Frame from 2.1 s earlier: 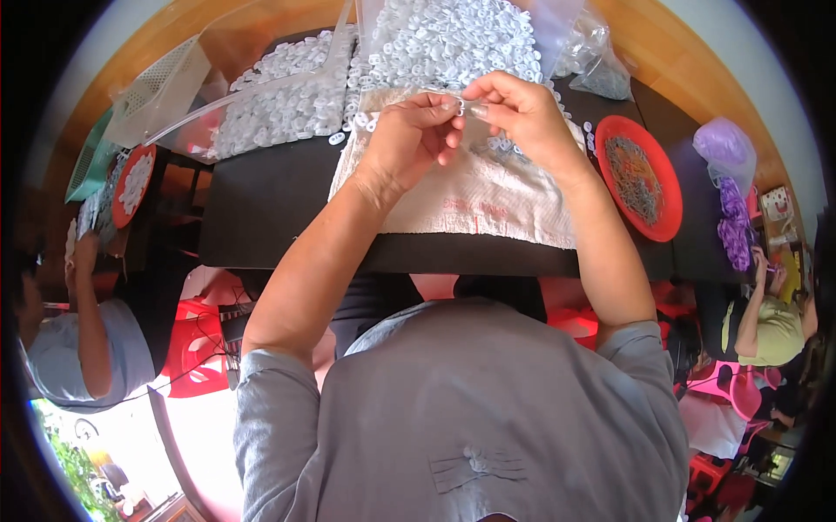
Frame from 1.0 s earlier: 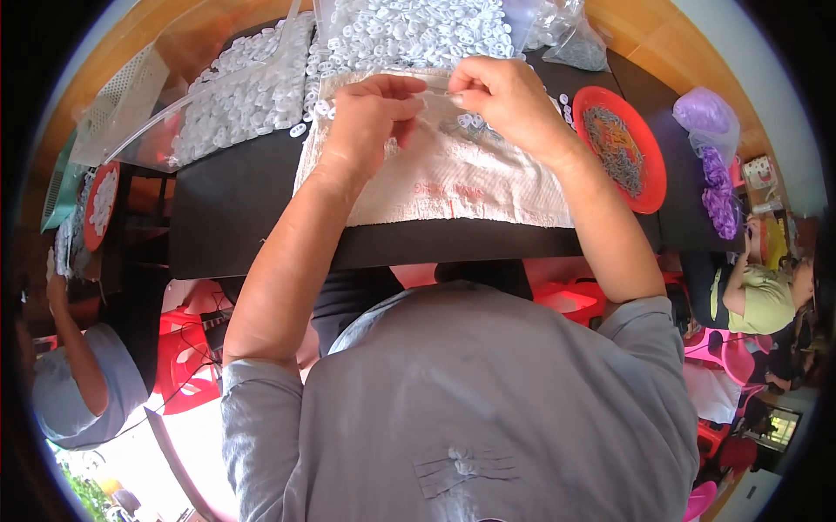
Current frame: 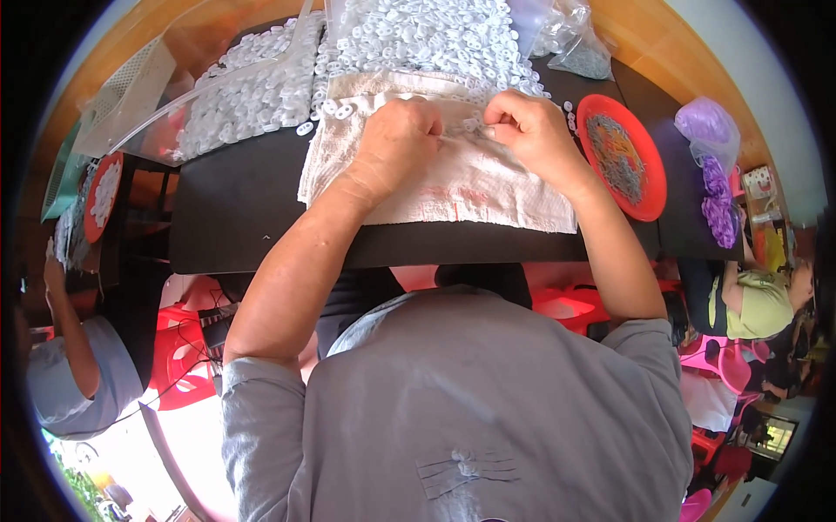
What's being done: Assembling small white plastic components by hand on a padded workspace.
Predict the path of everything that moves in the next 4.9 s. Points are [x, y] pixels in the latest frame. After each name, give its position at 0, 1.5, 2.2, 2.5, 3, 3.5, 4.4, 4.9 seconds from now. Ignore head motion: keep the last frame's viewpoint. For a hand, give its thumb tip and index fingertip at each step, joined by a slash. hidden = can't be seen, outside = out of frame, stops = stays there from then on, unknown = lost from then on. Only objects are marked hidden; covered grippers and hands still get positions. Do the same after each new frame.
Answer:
small clear plastic piece: hidden [417, 95] [438, 91] [437, 93] [438, 90] [433, 95] stops
left hand: [432, 140]/[429, 133] [413, 92]/[413, 99] [427, 91]/[431, 98] [425, 93]/[430, 100] unknown
right hand: [497, 126]/[496, 122] [446, 95]/[444, 92] [448, 83]/[444, 82] [447, 85]/[443, 83] [451, 83]/[447, 82] [442, 93]/[441, 94] [442, 92]/[441, 93] [435, 97]/[434, 100]

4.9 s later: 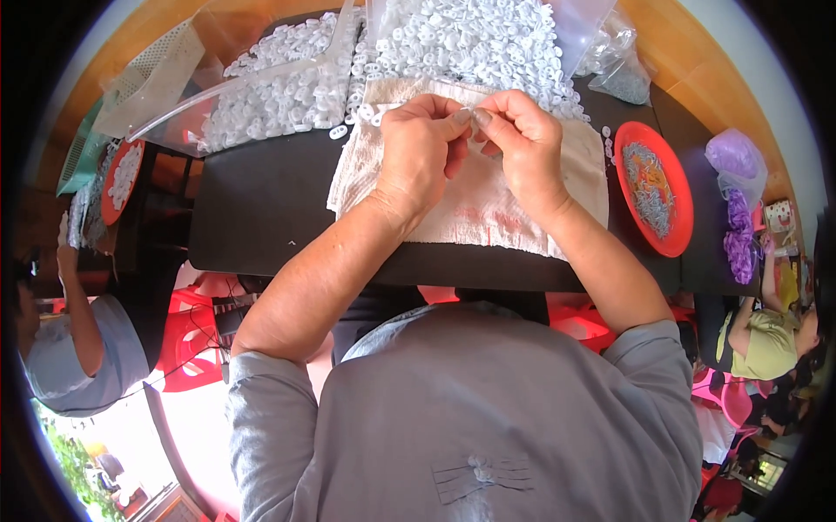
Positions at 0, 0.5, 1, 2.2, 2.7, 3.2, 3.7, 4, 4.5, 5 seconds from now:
white oval plastic cap: [367, 112] [367, 112] [375, 122] [496, 108] [489, 117] [483, 121] [487, 119] [500, 116] [497, 115] [489, 115]
left hand: [465, 114]/[466, 119] [472, 113]/[471, 119] [501, 133]/[497, 107] [467, 113]/[470, 117] [468, 115]/[472, 120] [472, 124]/[474, 130] [473, 124]/[474, 128] [472, 118]/[472, 125] [475, 124]/[473, 128] [478, 122]/[476, 126]
right hand: [478, 113]/[476, 116] [494, 89]/[492, 93] [403, 115]/[396, 111] [501, 102]/[494, 107] [497, 118]/[490, 113] [491, 121]/[488, 121] [491, 118]/[486, 115] [503, 112]/[494, 101] [503, 114]/[493, 100] [500, 114]/[489, 113]

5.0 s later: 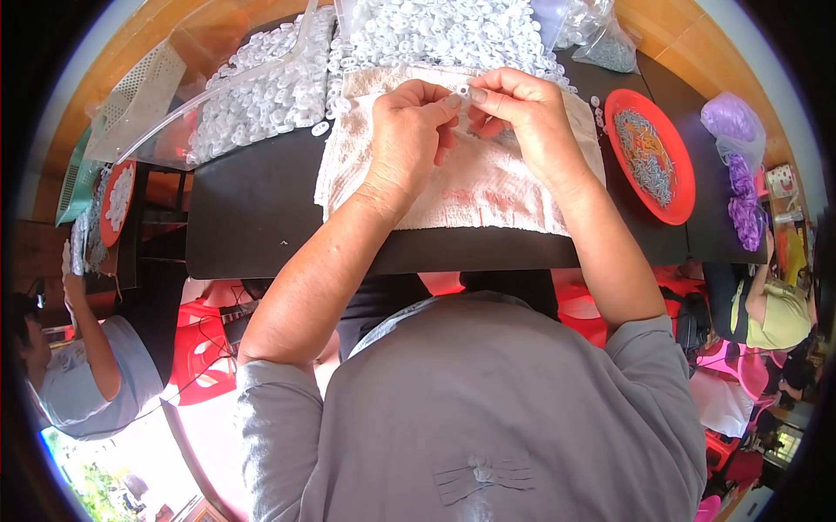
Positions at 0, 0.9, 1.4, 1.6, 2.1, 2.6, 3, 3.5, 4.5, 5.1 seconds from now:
white oval plastic cap: [464, 91] [477, 116] [348, 30] hidden hidden hidden hidden hidden hidden hidden
left hand: [457, 102]/[456, 106] [497, 132]/[477, 112] [359, 33]/[335, 14] [230, 13]/[216, 12] [445, 119]/[438, 115] [459, 93]/[463, 105] [460, 97]/[467, 113] [404, 102]/[405, 103] [406, 72]/[410, 67] [405, 131]/[410, 122]
right hand: [478, 91]/[468, 92] [487, 105]/[480, 122] [516, 67]/[505, 88] [535, 55]/[523, 73] [507, 68]/[504, 85] [474, 105]/[465, 94] [481, 111]/[480, 106] [471, 118]/[474, 115] [458, 132]/[459, 126] [468, 121]/[469, 115]

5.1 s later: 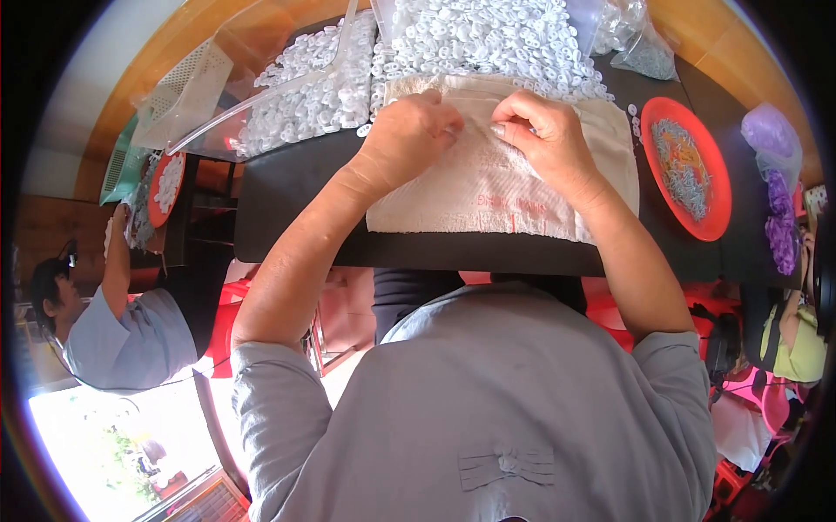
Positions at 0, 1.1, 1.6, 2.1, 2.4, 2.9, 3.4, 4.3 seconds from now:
left hand: [446, 133]/[451, 125] [487, 111]/[489, 111] [483, 109]/[487, 110] [487, 113]/[488, 113] [486, 118]/[486, 118] [483, 113]/[484, 118] [488, 122]/[486, 129] [497, 124]/[501, 126]
right hand: [506, 127]/[506, 121] [513, 112]/[515, 111] [513, 109]/[510, 108] [514, 116]/[513, 111] [508, 117]/[504, 116] [507, 113]/[504, 115] [504, 118]/[499, 121] [412, 96]/[398, 97]

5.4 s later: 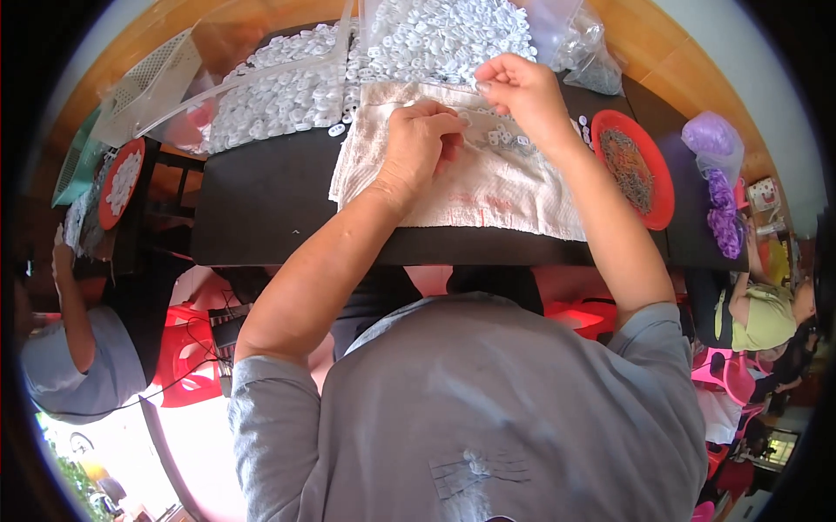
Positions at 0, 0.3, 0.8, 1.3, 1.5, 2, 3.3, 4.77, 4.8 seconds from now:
white oval plastic cap: [481, 86] [481, 92] [481, 103] [474, 108] [464, 109] [478, 115] [472, 123] hidden hidden
left hand: [462, 120]/[461, 127] [456, 122]/[455, 127] [454, 116]/[451, 119] [456, 117]/[454, 122] [457, 119]/[455, 123] [481, 128]/[473, 109] [481, 133]/[472, 125] [455, 128]/[453, 123] [454, 129]/[453, 123]
right hand: [481, 89]/[476, 81] [480, 116]/[474, 109] [483, 100]/[476, 98] [477, 105]/[469, 101] [472, 108]/[465, 105] [484, 109]/[477, 118] [482, 117]/[473, 133] [499, 91]/[502, 101] [498, 92]/[501, 101]

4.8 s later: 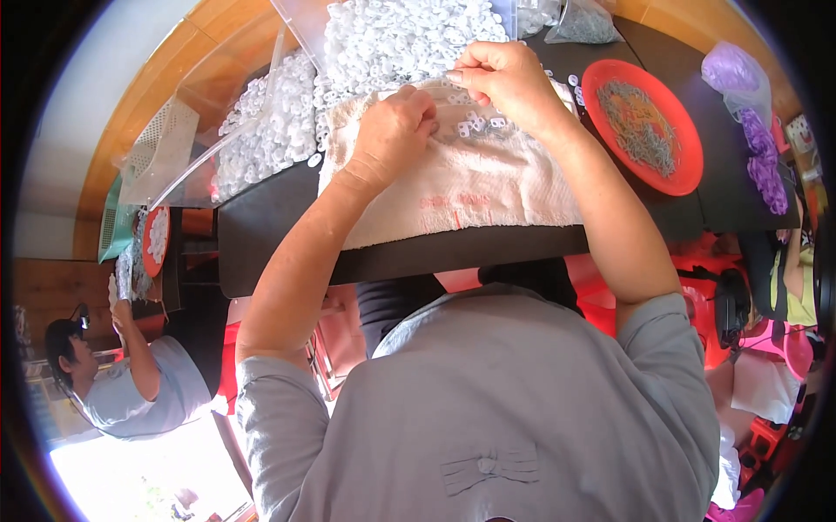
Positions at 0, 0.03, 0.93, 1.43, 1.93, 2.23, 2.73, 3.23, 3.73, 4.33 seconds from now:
small clear plastic piece: hidden hidden hidden hidden [437, 91] [431, 101] [427, 105] stops
left hand: [431, 124]/[428, 119] [431, 125]/[428, 120] [426, 91]/[432, 104] [461, 113]/[465, 109] [429, 91]/[430, 94] [425, 103]/[426, 108] [423, 110]/[424, 115] stops
right hand: [457, 76]/[464, 85] [456, 76]/[464, 85] [440, 96]/[434, 88] [463, 57]/[462, 53] [446, 84]/[447, 87] [436, 94]/[435, 98] [437, 98]/[434, 99] stops

